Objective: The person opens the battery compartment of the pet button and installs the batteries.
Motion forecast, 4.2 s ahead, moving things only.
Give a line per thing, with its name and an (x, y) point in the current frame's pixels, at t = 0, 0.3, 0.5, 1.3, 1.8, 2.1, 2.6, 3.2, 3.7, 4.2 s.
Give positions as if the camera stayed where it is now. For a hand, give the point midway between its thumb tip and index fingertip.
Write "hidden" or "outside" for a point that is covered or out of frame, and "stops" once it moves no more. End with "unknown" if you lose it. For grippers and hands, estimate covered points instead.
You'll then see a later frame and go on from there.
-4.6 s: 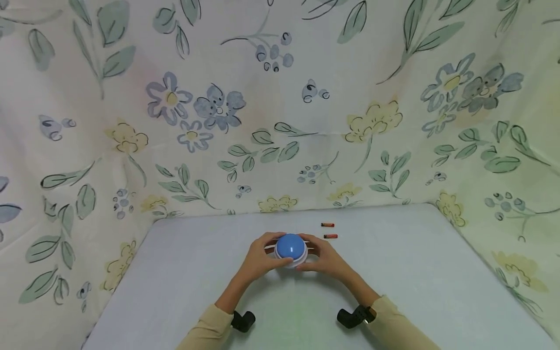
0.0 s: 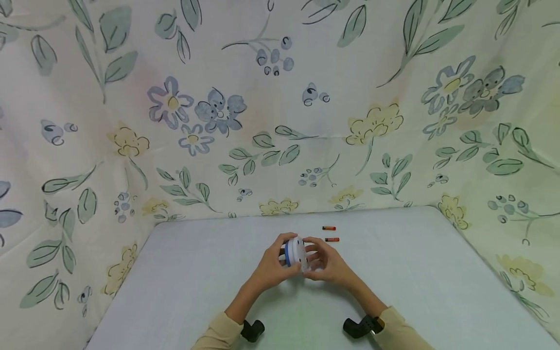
left hand: (299, 251) (299, 251) (298, 251) (296, 257) (293, 259) (292, 260) (291, 259) (294, 258) stops

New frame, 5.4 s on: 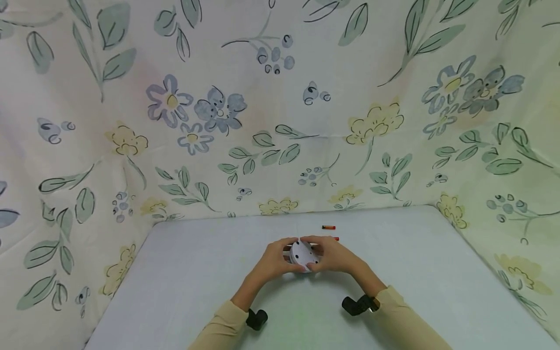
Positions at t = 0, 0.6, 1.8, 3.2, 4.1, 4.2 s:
white battery cover: (305, 260) (306, 258) (307, 256) (305, 253) (330, 248) (333, 249)
right hand: (303, 256) (304, 255) (304, 261) (309, 255) (334, 251) (339, 251)

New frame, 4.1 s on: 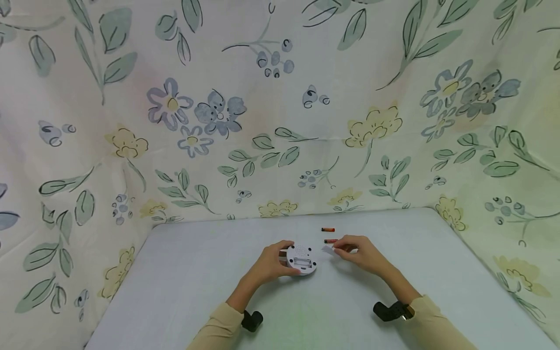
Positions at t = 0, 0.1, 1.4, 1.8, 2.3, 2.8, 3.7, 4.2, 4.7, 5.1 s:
white battery cover: (329, 250) (333, 251) (345, 266) (345, 271) stops
right hand: (334, 253) (338, 253) (348, 265) (349, 260) (352, 244) (347, 232) (329, 230) (331, 233) stops

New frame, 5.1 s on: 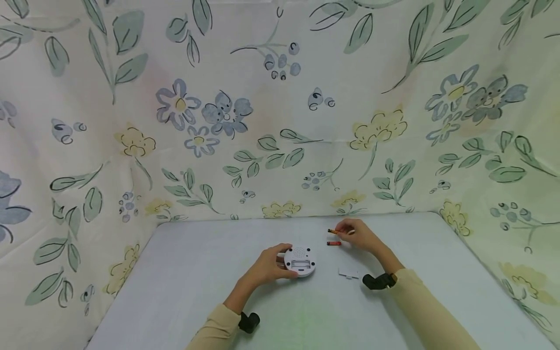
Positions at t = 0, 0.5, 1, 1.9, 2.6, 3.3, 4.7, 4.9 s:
red and black battery: (335, 231) (330, 234) (326, 241) (319, 250) (310, 257) (309, 260) (301, 262) (301, 263)
right hand: (337, 235) (332, 238) (329, 244) (322, 253) (312, 259) (314, 261) (306, 255) (305, 255)

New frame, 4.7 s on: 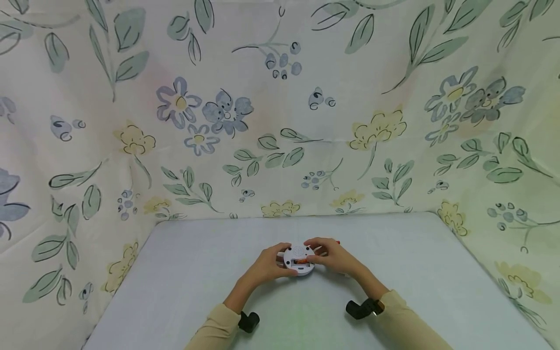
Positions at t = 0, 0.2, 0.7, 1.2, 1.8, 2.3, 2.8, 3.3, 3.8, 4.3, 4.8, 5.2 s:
red and black battery: (338, 242) (338, 242) (338, 242) (338, 242) (338, 242) (338, 242) (338, 242) (332, 244) (332, 242) (332, 243) (327, 245) (323, 247)
right hand: (305, 254) (304, 254) (303, 255) (305, 254) (330, 247) (337, 244) (332, 243) (332, 247) (332, 246) (331, 248) (326, 249) (323, 250)

